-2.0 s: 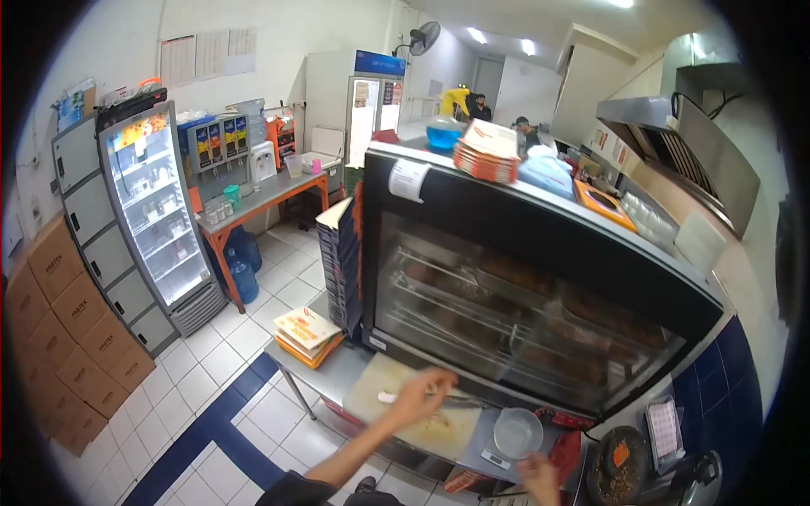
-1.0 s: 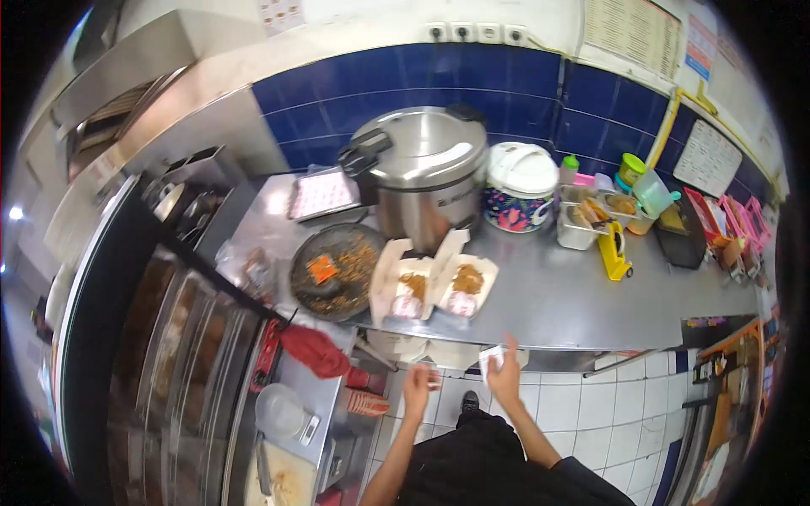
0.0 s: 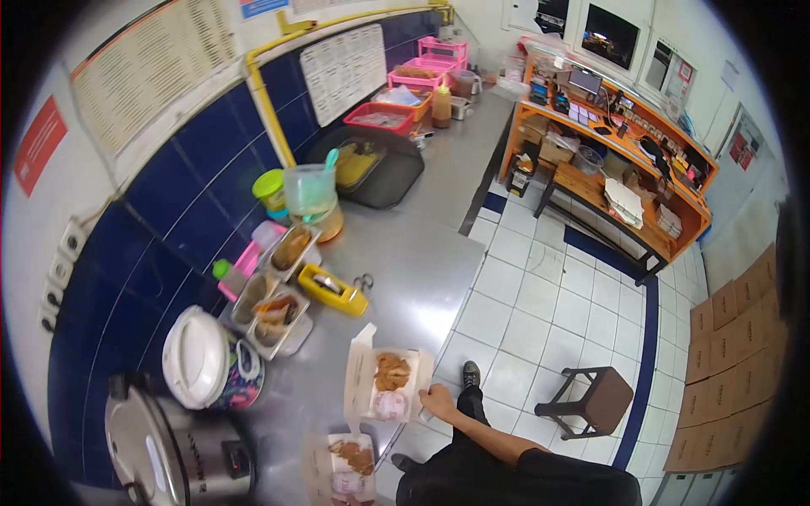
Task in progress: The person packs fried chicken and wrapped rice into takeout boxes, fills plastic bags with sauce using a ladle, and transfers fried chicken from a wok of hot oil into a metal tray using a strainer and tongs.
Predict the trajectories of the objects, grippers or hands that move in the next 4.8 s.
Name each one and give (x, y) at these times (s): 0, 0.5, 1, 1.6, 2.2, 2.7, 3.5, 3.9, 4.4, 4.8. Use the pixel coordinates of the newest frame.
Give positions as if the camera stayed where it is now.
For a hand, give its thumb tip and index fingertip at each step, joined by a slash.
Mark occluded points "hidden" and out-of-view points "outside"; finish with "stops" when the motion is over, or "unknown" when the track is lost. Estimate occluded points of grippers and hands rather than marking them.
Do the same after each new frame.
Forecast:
takeout box of chicken and rice: (392, 385) (434, 228) (455, 157) (462, 136) (455, 137) stops
takeout box of chicken and rice: (351, 466) (421, 288) (433, 189) (440, 160) stops
white paper order slip: (440, 326) (457, 256) (482, 175) (482, 129) (487, 138) (479, 152) stops
left hand: (369, 499)/(353, 488) (419, 308)/(403, 312) (424, 185)/(415, 186) (477, 134)/(476, 133) (471, 133)/(470, 132) (470, 131)/(468, 130) (468, 136)/(464, 136) (511, 199)/(511, 204) (514, 171)/(511, 173) (514, 160)/(515, 166)
right hand: (419, 392)/(426, 398) (458, 231)/(460, 239) (477, 157)/(479, 167) (482, 122)/(479, 122) (484, 128)/(479, 127) (478, 142)/(476, 140) (482, 140)/(477, 137) (465, 66)/(468, 68) (426, 63)/(421, 63) (420, 62)/(416, 60)

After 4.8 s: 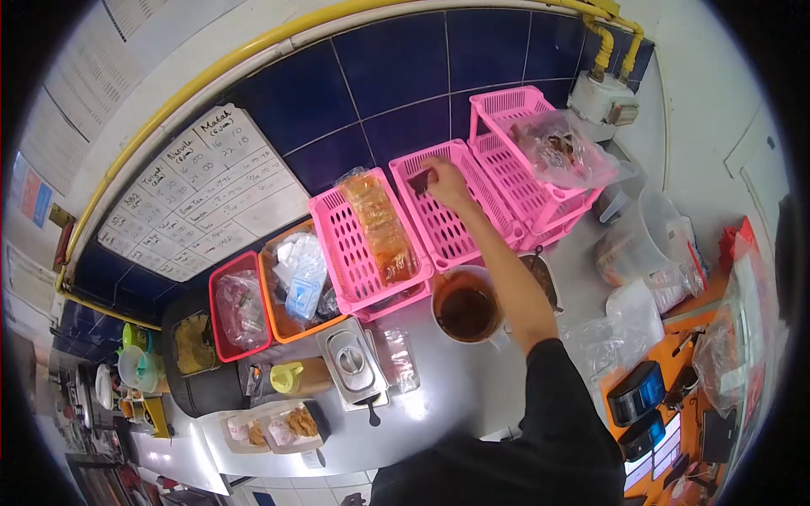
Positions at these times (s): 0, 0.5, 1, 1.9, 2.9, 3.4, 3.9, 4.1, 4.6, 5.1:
blue and white plastic packet: (305, 281) (305, 281) (305, 281) (305, 281) (305, 281) (305, 281) (296, 260) (284, 261) (288, 274) (288, 274)
left hand: (361, 494)/(361, 495) (366, 481)/(366, 478) (369, 480)/(372, 480) (478, 452)/(474, 451) unknown
right hand: (429, 179)/(422, 169) (469, 454)/(464, 455) (499, 471)/(495, 466) (545, 434)/(543, 436) unknown

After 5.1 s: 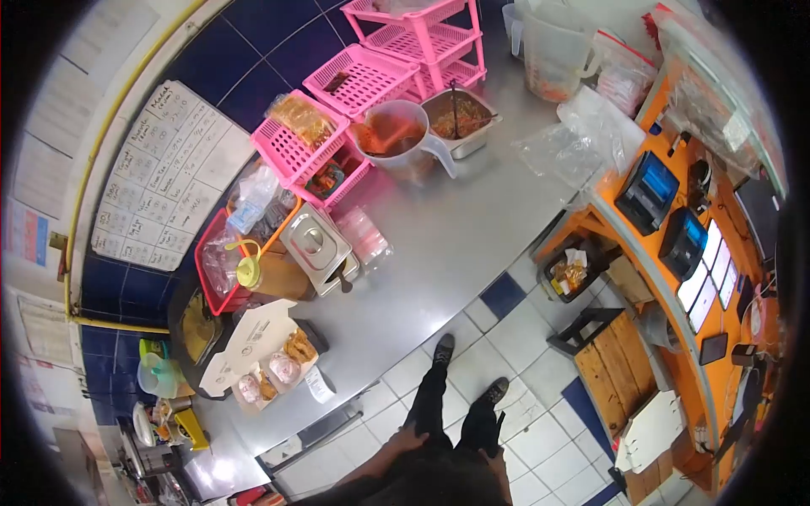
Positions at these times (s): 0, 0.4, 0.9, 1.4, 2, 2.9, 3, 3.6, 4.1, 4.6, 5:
pack of small zip bags: (364, 237) (364, 237) (364, 237) (364, 237) (366, 232) (446, 255) (445, 260) (412, 251) (403, 243) (410, 247) (410, 247)
small clear zip bag: hidden hidden hidden hidden hidden hidden hidden hidden (406, 236) (505, 283) (598, 303)
left hand: (426, 435)/(410, 420) (420, 421)/(412, 413) (436, 399)/(427, 391) (421, 406)/(420, 397) (359, 284)/(367, 273) (415, 217)/(413, 214) (410, 219)/(409, 219) (331, 201)/(331, 203) (347, 220)/(350, 223) (508, 277)/(504, 278) (600, 303)/(593, 311)
right hand: (477, 451)/(497, 447) (476, 448)/(494, 444) (479, 435)/(492, 435) (485, 376)/(489, 380) (364, 242)/(367, 220) (428, 219)/(430, 211) (422, 218)/(424, 212) (398, 213)/(394, 203) (396, 247)/(392, 242) (509, 281)/(516, 286) (600, 313)/(597, 320)

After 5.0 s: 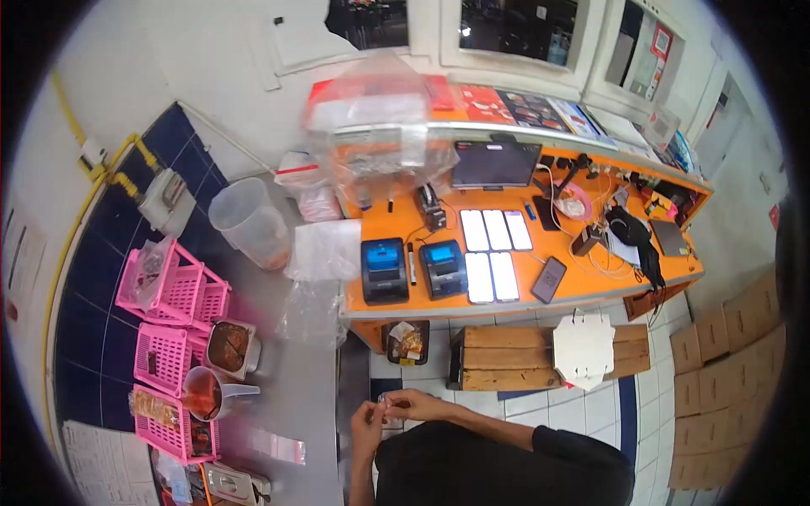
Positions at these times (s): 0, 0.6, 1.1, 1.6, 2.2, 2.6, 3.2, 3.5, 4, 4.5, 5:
small clear zip bag: (382, 406) (397, 390) (396, 410) (401, 409) (395, 412) (346, 411) (281, 403) (274, 400) (248, 385) (214, 378) (244, 377)
small black ladle: hidden hidden hidden hidden hidden hidden (205, 396) (200, 398) (188, 411) (191, 409) (198, 398)
left hand: (382, 406)/(385, 411) (392, 391)/(390, 396) (379, 402)/(379, 403) (388, 414)/(387, 412) (403, 410)/(398, 403) (355, 419)/(351, 413) (209, 404)/(206, 402) (204, 408)/(202, 407) (191, 425)/(194, 424) (192, 426)/(193, 427) (200, 408)/(202, 409)
right hand: (386, 412)/(392, 413) (402, 397)/(408, 394) (395, 409)/(391, 399) (395, 412)/(389, 395) (397, 419)/(385, 414) (349, 424)/(345, 417) (275, 417)/(275, 408) (267, 414)/(269, 405) (244, 401)/(244, 390) (213, 400)/(215, 382) (239, 395)/(242, 380)

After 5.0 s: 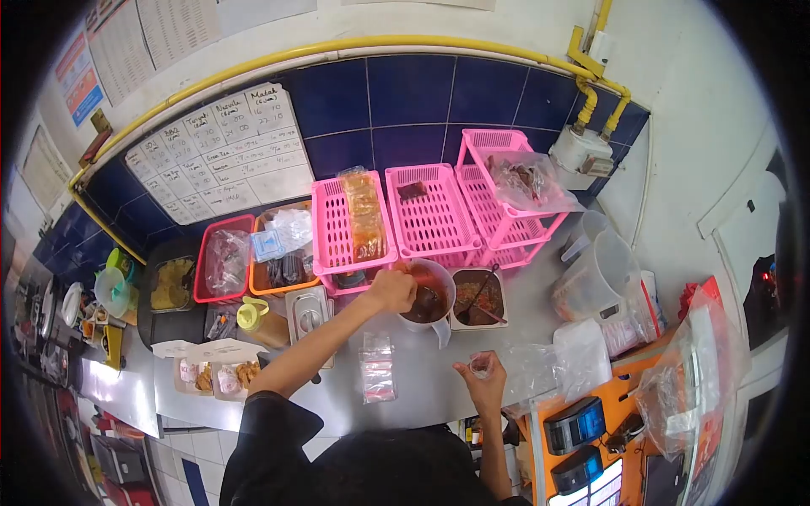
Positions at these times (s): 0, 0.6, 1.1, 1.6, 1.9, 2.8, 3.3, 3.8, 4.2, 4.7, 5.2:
small clear zip bag: (480, 367) (477, 325) (452, 298) (438, 287) (435, 288) (429, 278) (440, 272) (439, 272) (456, 286) (452, 313) (450, 324)
small black ladle: (424, 300) (424, 296) (415, 278) (408, 271) (408, 270) (419, 265) (430, 257) (430, 257) (413, 253) hidden hidden
left hand: (407, 297)/(405, 297) (370, 302)/(374, 304) (362, 301)/(366, 303) (353, 293)/(357, 296) (350, 290)/(354, 292) (368, 270)/(366, 267) (385, 280)/(387, 269) (386, 274)/(383, 269) (366, 270)/(365, 269) (438, 311)/(441, 297) (431, 316)/(437, 315)
right hand: (455, 364)/(473, 363) (446, 332)/(471, 324) (426, 308)/(451, 298) (413, 298)/(435, 291) (409, 298)/(434, 290) (403, 281)/(422, 267) (414, 269)/(420, 260) (417, 272)/(420, 269) (439, 281)/(442, 275) (438, 317)/(447, 267) (451, 327)/(452, 313)

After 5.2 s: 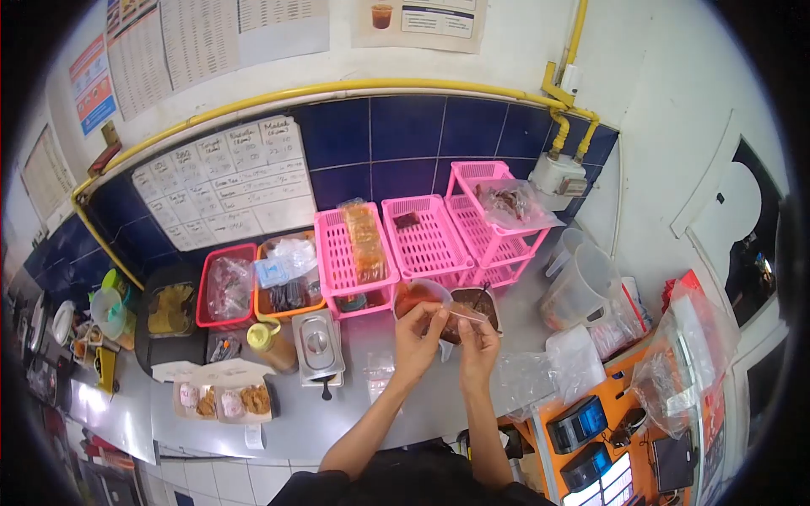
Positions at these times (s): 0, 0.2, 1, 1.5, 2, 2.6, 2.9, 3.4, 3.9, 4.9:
pack of small zip bags: (381, 378) (381, 378) (381, 378) (381, 378) (381, 378) (379, 386) (383, 389) (387, 398) (387, 398) hidden
small clear zip bag: (461, 320) (463, 340) (312, 420) (209, 395) hidden hidden hidden hidden hidden hidden
small clear zip bag: hidden hidden hidden hidden hidden hidden hidden (412, 373) (394, 380) (421, 406)
left hand: (444, 313)/(448, 313) (449, 333)/(452, 331) (290, 412)/(299, 409) (197, 391)/(199, 388) (226, 437)/(227, 432) (370, 415)/(371, 406) (381, 395)/(377, 387) (401, 376)/(400, 376) (386, 379)/(390, 374) (424, 406)/(422, 399)
right hand: (461, 322)/(460, 312) (464, 340)/(460, 329) (321, 410)/(311, 409) (213, 391)/(217, 390) (328, 418)/(333, 415) (371, 362)/(378, 355) (386, 366)/(387, 355) (410, 385)/(412, 379) (393, 384)/(400, 376) (426, 415)/(422, 414)

